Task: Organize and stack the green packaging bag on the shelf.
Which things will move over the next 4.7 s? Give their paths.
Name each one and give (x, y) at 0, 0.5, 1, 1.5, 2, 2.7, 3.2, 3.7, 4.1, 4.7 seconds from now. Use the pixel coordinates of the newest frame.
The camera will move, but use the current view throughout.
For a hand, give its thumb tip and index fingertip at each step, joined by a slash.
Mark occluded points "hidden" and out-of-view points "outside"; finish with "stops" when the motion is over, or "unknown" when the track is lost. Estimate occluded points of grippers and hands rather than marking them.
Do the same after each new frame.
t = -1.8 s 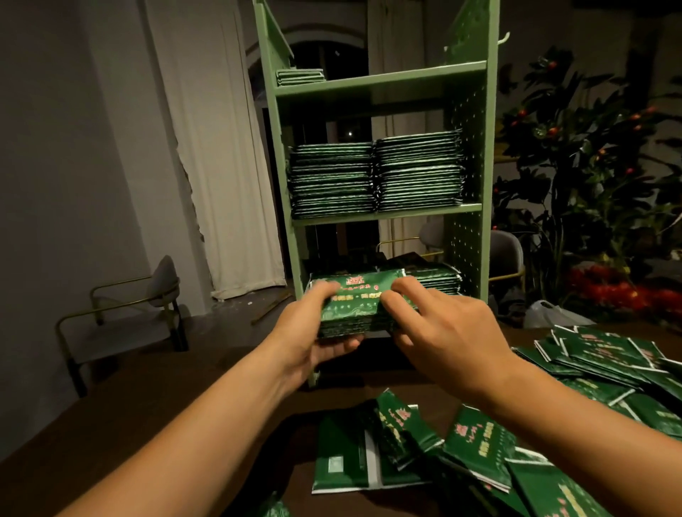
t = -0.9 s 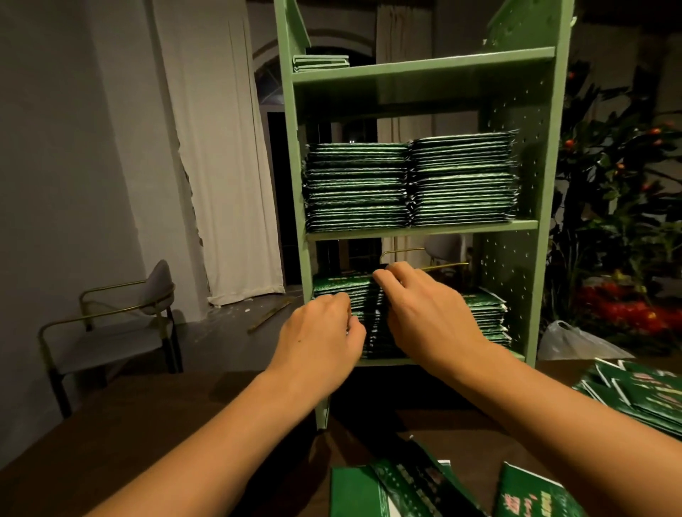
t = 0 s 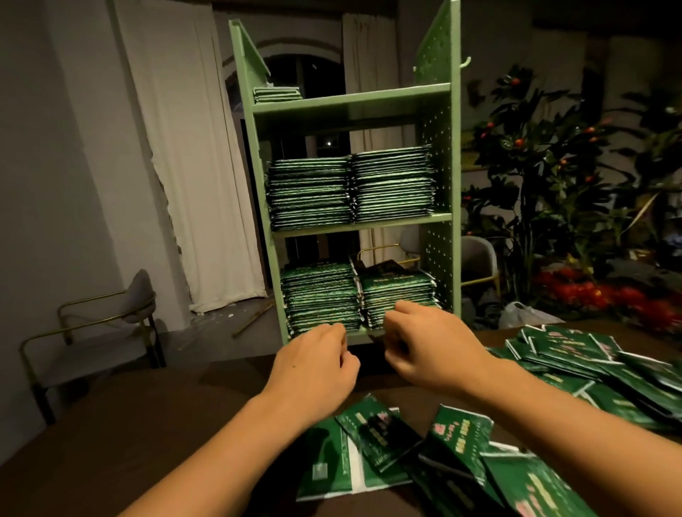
stack of green packets: (458, 438) (454, 437) (433, 448) (430, 384) (406, 429) (387, 402) (312, 375) (295, 386) (291, 392) (380, 426)
left hand: (351, 341)/(344, 348) (420, 449)/(416, 433) (392, 455)/(399, 439) (390, 465)/(392, 463) (376, 428)/(388, 430) (338, 421)/(350, 418) (306, 400)/(307, 392) (281, 407)/(275, 405) (279, 412)/(272, 408) (363, 426)/(383, 431)
right hand: (384, 348)/(397, 341) (465, 471)/(465, 417) (441, 494)/(439, 440) (455, 402)/(451, 405) (431, 450)/(411, 441) (455, 422)/(456, 421) (402, 496)/(408, 441) (395, 490)/(366, 455) (433, 456)/(404, 429) (420, 474)/(426, 465)

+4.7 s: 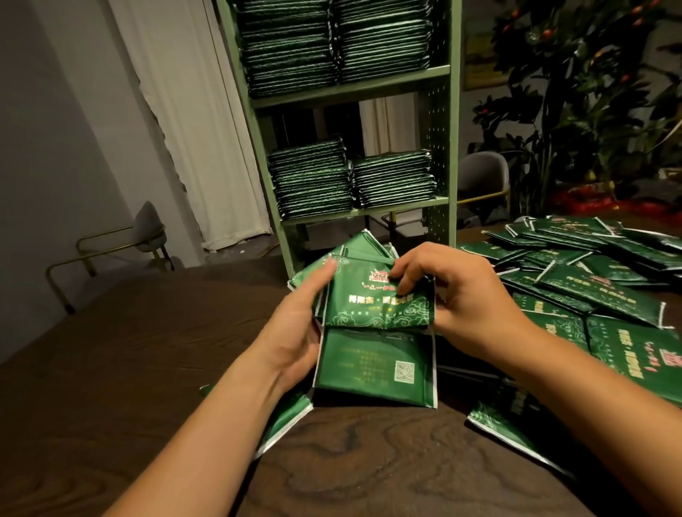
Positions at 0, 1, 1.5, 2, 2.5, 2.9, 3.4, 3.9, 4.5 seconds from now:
stack of green packets: (368, 290) (369, 280) (363, 279) (310, 277) (363, 294) (377, 290) (364, 323) (381, 279) (396, 192)
left hand: (344, 269)/(365, 279) (318, 270)/(329, 267) (338, 270)/(347, 272) (283, 265)/(271, 284) (327, 260)/(322, 275) (367, 289)/(355, 275) (360, 286)/(346, 284) (370, 284)/(354, 262) (367, 161)/(362, 185)
right hand: (396, 301)/(403, 293) (413, 275)/(416, 282) (412, 267)/(409, 278) (437, 270)/(423, 282) (414, 291)/(407, 272) (396, 298)/(398, 266) (385, 329)/(373, 290) (403, 281)/(407, 219) (415, 183)/(417, 167)

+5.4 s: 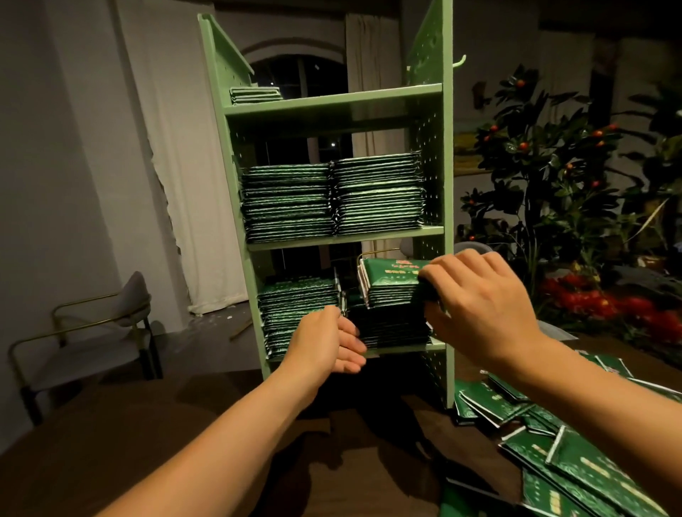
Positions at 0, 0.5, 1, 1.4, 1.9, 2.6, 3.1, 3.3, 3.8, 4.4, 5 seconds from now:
stack of green packets: (396, 281) (378, 279) (381, 282) (381, 282) (381, 282) (381, 282) hidden hidden hidden hidden hidden
stack of green packets: hidden hidden hidden outside outside outside outside outside outside (467, 506) (420, 476)
left hand: (335, 313)/(358, 335) (375, 307)/(373, 318) (379, 306)/(375, 318) (441, 364)/(434, 371) outside outside outside/(487, 491) outside outside/(478, 497) (410, 463)/(427, 464) (388, 459)/(398, 460)
right hand: (437, 290)/(434, 276) (409, 293)/(402, 281) (428, 309)/(432, 302) (515, 367)/(520, 359) outside outside outside outside outside/(521, 497) (518, 516)/(512, 516) outside

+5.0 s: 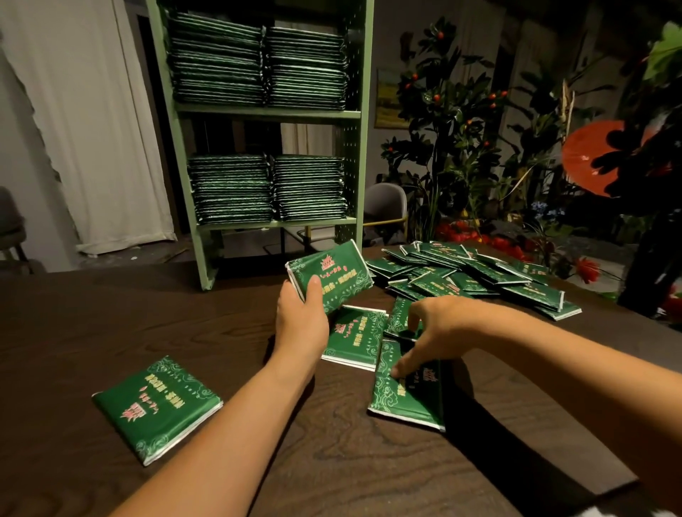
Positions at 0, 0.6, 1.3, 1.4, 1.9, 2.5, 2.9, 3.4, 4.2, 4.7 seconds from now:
stack of green packets: (330, 277) (299, 284) (292, 309) (299, 300) (315, 311) (299, 294) (306, 304) (294, 278) (306, 321) (300, 321)
left hand: (307, 273)/(315, 278) (274, 277)/(283, 279) (253, 279)/(266, 276) (256, 283)/(266, 278) (307, 295)/(311, 288) (276, 279)/(277, 276) (299, 294)/(296, 284) (264, 272)/(271, 265) (285, 283)/(272, 286) (309, 303)/(297, 287)
right hand: (389, 374)/(411, 332) (346, 328)/(353, 316) (316, 305)/(330, 300) (330, 289)/(339, 282) (327, 296)/(326, 280) (320, 302)/(329, 295) (323, 297)/(333, 294) (334, 300)/(331, 293) (315, 334)/(320, 296) (320, 336)/(308, 294)

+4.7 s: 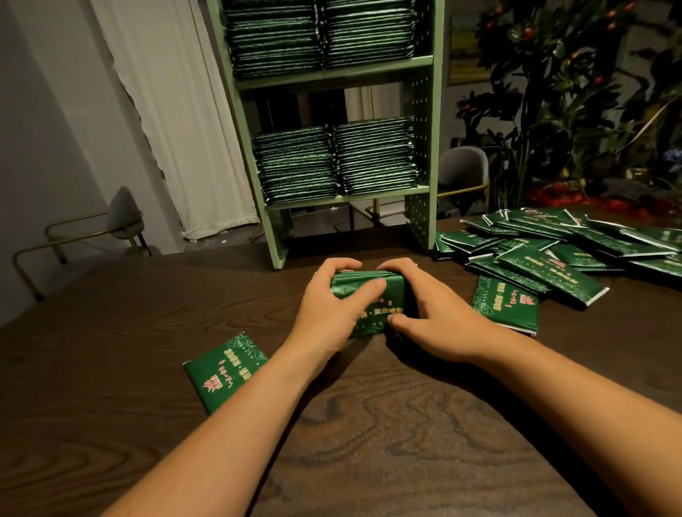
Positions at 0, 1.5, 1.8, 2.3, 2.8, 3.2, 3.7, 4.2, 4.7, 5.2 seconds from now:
stack of green packets: (368, 301) (361, 131) (350, 86) outside outside outside outside stops
left hand: (377, 281)/(363, 265) (321, 85)/(325, 97) (305, 16)/(304, 35) outside outside outside outside outside outside (585, 51)/(567, 60)
right hand: (390, 318)/(376, 272) (401, 86)/(406, 63) (391, 22)/(397, 21) outside outside outside outside outside outside (635, 54)/(638, 67)

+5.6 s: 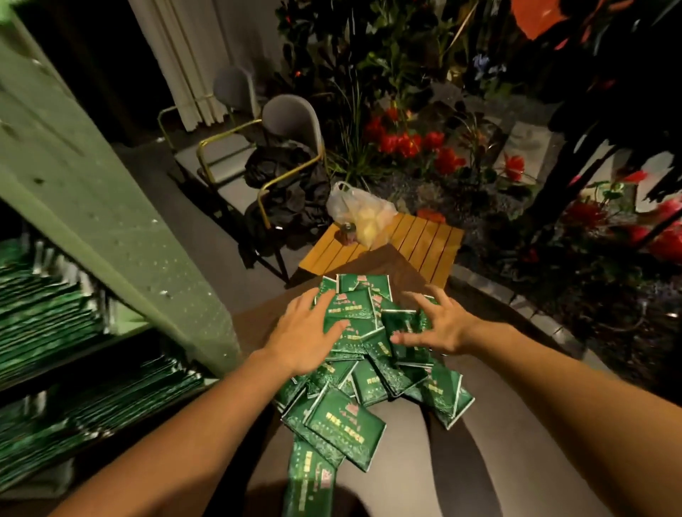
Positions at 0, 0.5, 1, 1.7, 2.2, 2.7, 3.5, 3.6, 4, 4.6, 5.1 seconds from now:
loose pile of green packets: (360, 357) (363, 357) (360, 384) (339, 464) (279, 515) outside outside outside outside outside outside
left hand: (346, 317)/(331, 286) (341, 320)/(326, 289) (348, 343)/(335, 319) (315, 434)/(298, 396) (232, 515)/(214, 470) outside outside outside outside outside outside
right hand: (389, 338)/(403, 290) (380, 346)/(396, 298) (381, 369)/(388, 326) (357, 469)/(371, 405) outside/(309, 452) outside/(251, 480) outside outside outside outside outside

